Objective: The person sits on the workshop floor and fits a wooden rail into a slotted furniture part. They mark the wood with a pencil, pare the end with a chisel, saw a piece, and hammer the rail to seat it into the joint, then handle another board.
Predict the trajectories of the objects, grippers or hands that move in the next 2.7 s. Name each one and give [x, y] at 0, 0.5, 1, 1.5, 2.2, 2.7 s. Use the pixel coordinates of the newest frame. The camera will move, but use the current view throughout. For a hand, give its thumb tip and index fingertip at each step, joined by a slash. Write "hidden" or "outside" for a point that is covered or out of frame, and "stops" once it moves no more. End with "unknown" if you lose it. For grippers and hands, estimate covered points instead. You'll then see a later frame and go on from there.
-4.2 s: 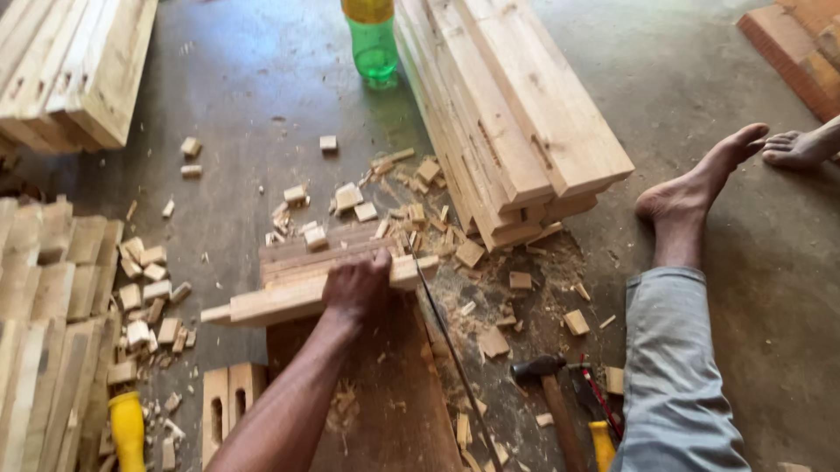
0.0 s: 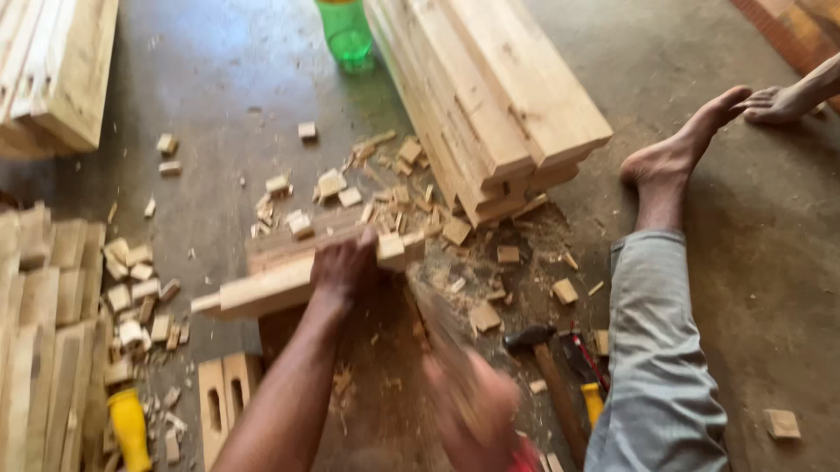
wooden rail with tenon ends: [308, 278] [309, 271] [298, 279] [310, 300] [311, 278] [311, 280]
hand saw with wooden handle: [449, 357] [542, 300] [510, 251] [498, 262] [440, 300] [443, 340]
left hand: [371, 238]/[363, 248] [393, 257]/[362, 234] [239, 229]/[184, 248] [344, 297]/[334, 266] [367, 247]/[405, 233] [361, 253]/[403, 240]
right hand: [681, 75]/[751, 83] [673, 95]/[743, 88] [651, 119]/[719, 100] [651, 125]/[727, 103] [715, 84]/[747, 104] [717, 79]/[758, 90]

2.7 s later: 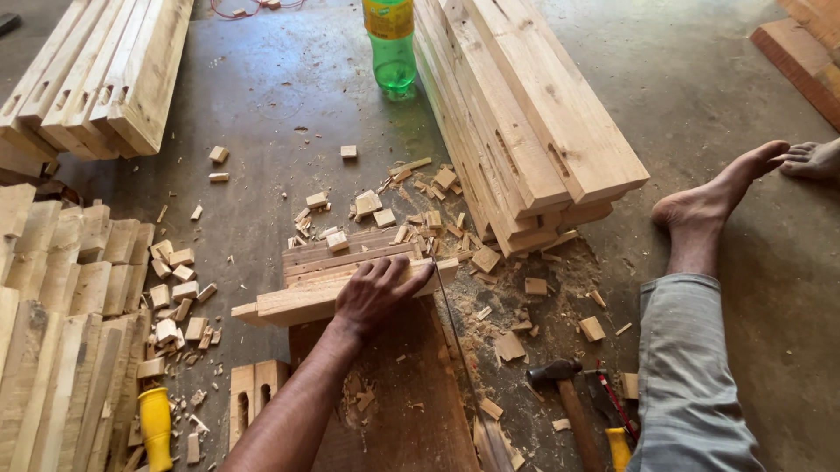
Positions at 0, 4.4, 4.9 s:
left hand: [390, 273]/[433, 264] [385, 265]/[382, 278] [386, 265]/[381, 283]
right hand: [759, 134]/[798, 147] [719, 156]/[786, 156] [756, 147]/[791, 156]

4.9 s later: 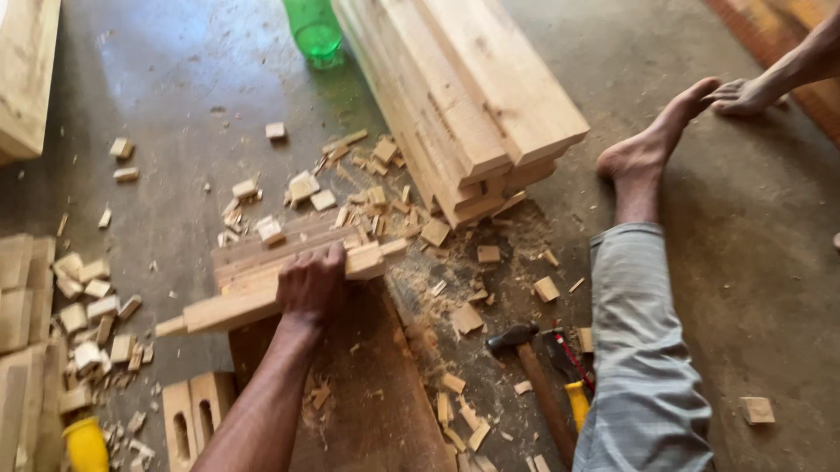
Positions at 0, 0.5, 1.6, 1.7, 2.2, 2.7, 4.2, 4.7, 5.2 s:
wooden rail with tenon ends: [281, 291] [281, 291] [285, 279] [284, 279] [270, 307] [323, 360] [368, 346] [350, 339] [350, 339]
hand saw with wooden handle: hidden [413, 336] [593, 287] [579, 275] [826, 395] hidden hidden hidden hidden
yellow-handled chisel: [577, 401] [577, 401] [577, 401] [577, 401] [577, 401] [577, 401] [577, 401] [538, 331] [233, 193]
ball-peen hammer: [532, 367] [532, 367] [532, 367] [532, 367] [532, 367] [532, 367] [532, 367] [532, 367] [525, 350]
left hand: [332, 248]/[329, 268] [334, 246]/[331, 267] [361, 286]/[326, 261] [361, 283]/[327, 257] [353, 272]/[337, 260] [307, 267]/[292, 263] [355, 305]/[330, 276] [404, 322]/[373, 250] [323, 201]/[313, 201]
right hand: [685, 85]/[717, 92] [710, 74]/[742, 80] [707, 80]/[718, 91] [688, 79]/[720, 89] [629, 123]/[680, 64] [641, 77]/[709, 17] [392, 343]/[395, 329] [483, 319]/[486, 290] [399, 369]/[391, 332]

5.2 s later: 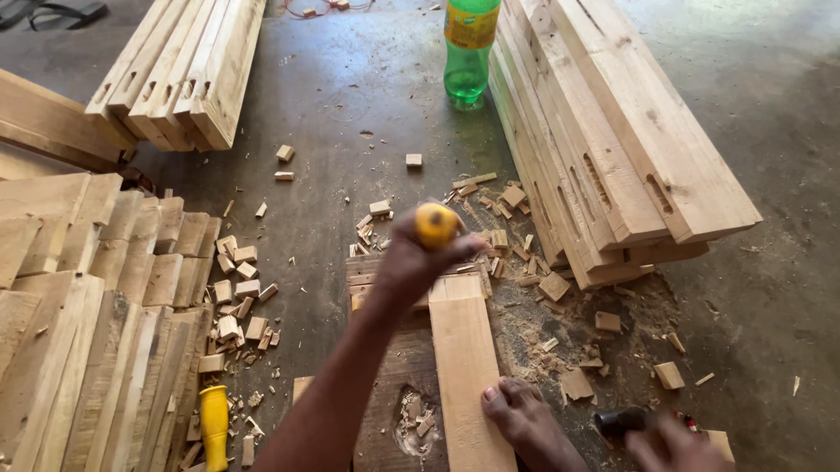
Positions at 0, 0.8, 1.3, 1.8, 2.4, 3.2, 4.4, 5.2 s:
yellow-handled chisel: [434, 227] [446, 242] [439, 247] [452, 253] [421, 230] [445, 251] [451, 252] [438, 254]
ball-peen hammer: [640, 438] [599, 266] [496, 250] [501, 241] [596, 275] [586, 276] [501, 251] [540, 278]
left hand: [481, 243]/[467, 239] [479, 254]/[476, 251] [477, 262]/[470, 256] [482, 261]/[475, 258] [464, 239]/[435, 225] [468, 269]/[469, 259] [478, 269]/[474, 263] [462, 271]/[458, 263]
right hand: [493, 418]/[489, 377] [632, 342]/[631, 334] [546, 291]/[560, 298] [532, 277]/[545, 283] [575, 348]/[581, 344] [568, 345]/[575, 335] [521, 295]/[538, 298] [550, 334]/[565, 334]

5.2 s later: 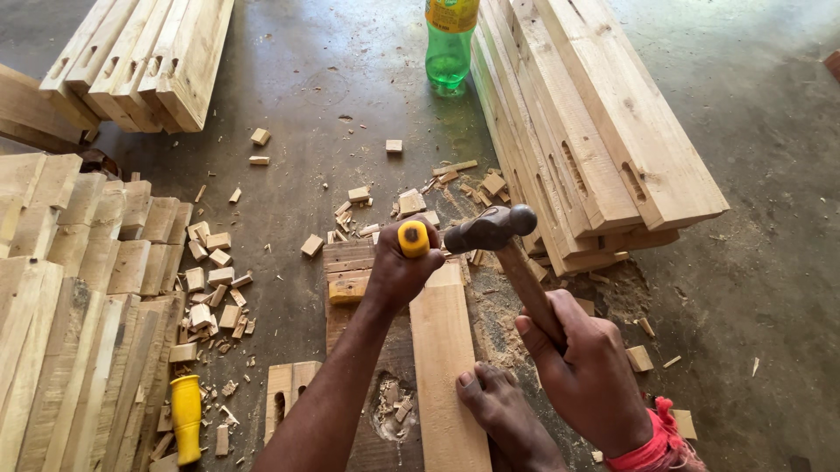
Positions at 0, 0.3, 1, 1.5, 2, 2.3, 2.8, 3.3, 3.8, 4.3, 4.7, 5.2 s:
wooden rail with tenon ends: [445, 367] [445, 367] [445, 367] [445, 367] [445, 367] [445, 367] [445, 367] [445, 367] [457, 379] [464, 319] [463, 310] [426, 352]
yellow-handled chisel: [413, 240] [413, 240] [418, 234] [424, 237] [423, 240] [420, 241] [419, 242] [379, 231] [425, 296] [395, 258] [392, 256] [388, 272]
ball-peen hammer: [513, 265] [514, 266] [510, 269] [558, 195] [574, 180] [472, 221] [463, 226] [564, 332] hidden hidden hidden [566, 369]
left hand: [439, 258]/[435, 250] [441, 258]/[437, 250] [453, 250]/[442, 244] [454, 256]/[443, 251] [451, 258]/[443, 253] [448, 255]/[443, 251] [444, 254]/[439, 254] [401, 255]/[382, 250] [448, 321]/[422, 303] [422, 279]/[401, 267] [420, 274]/[398, 271] [417, 290]/[381, 292]
right hand: [521, 319]/[536, 319] [523, 320]/[534, 317] [517, 324]/[532, 327] [543, 264]/[549, 270] [538, 253]/[556, 259] [502, 272]/[520, 279] [496, 275]/[518, 282] [570, 367]/[576, 376] [516, 347]/[523, 336] [473, 303]/[510, 290] [458, 297]/[495, 268] [468, 388]/[471, 343]

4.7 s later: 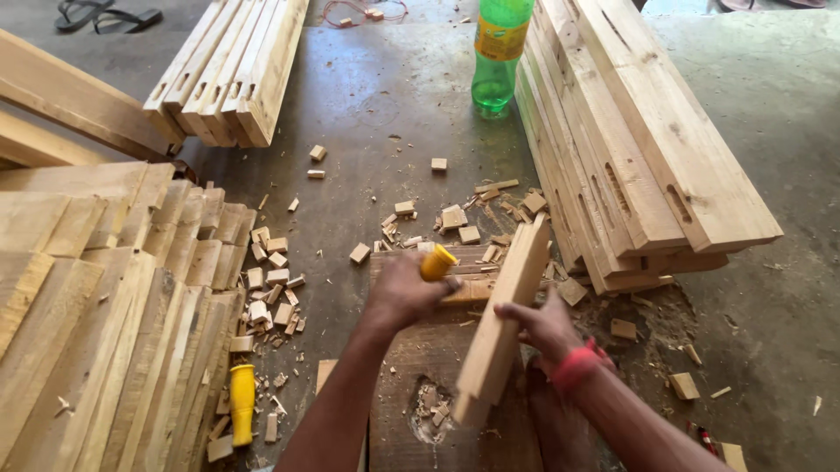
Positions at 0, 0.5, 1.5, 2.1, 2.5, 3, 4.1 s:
wooden rail with tenon ends: [504, 319] [467, 354] [482, 387] [480, 377] stops
yellow-handled chisel: [436, 265] [430, 281] [458, 346] [435, 242] [459, 249] [463, 247] [457, 255]
ball-peen hammer: hidden [606, 386] [606, 386] [610, 402] [608, 363] [526, 241] [582, 264]
left hand: [462, 283]/[440, 279] [457, 299]/[422, 300] [477, 374]/[444, 356] [461, 256]/[458, 250] [484, 267]/[478, 262] [485, 269]/[478, 262] [480, 273]/[477, 264]
right hand: [497, 309]/[534, 284] [504, 399]/[508, 355] [497, 339]/[502, 313] [611, 454]/[627, 439] [623, 427]/[633, 435] [583, 281]/[586, 288] [592, 375]/[596, 363]

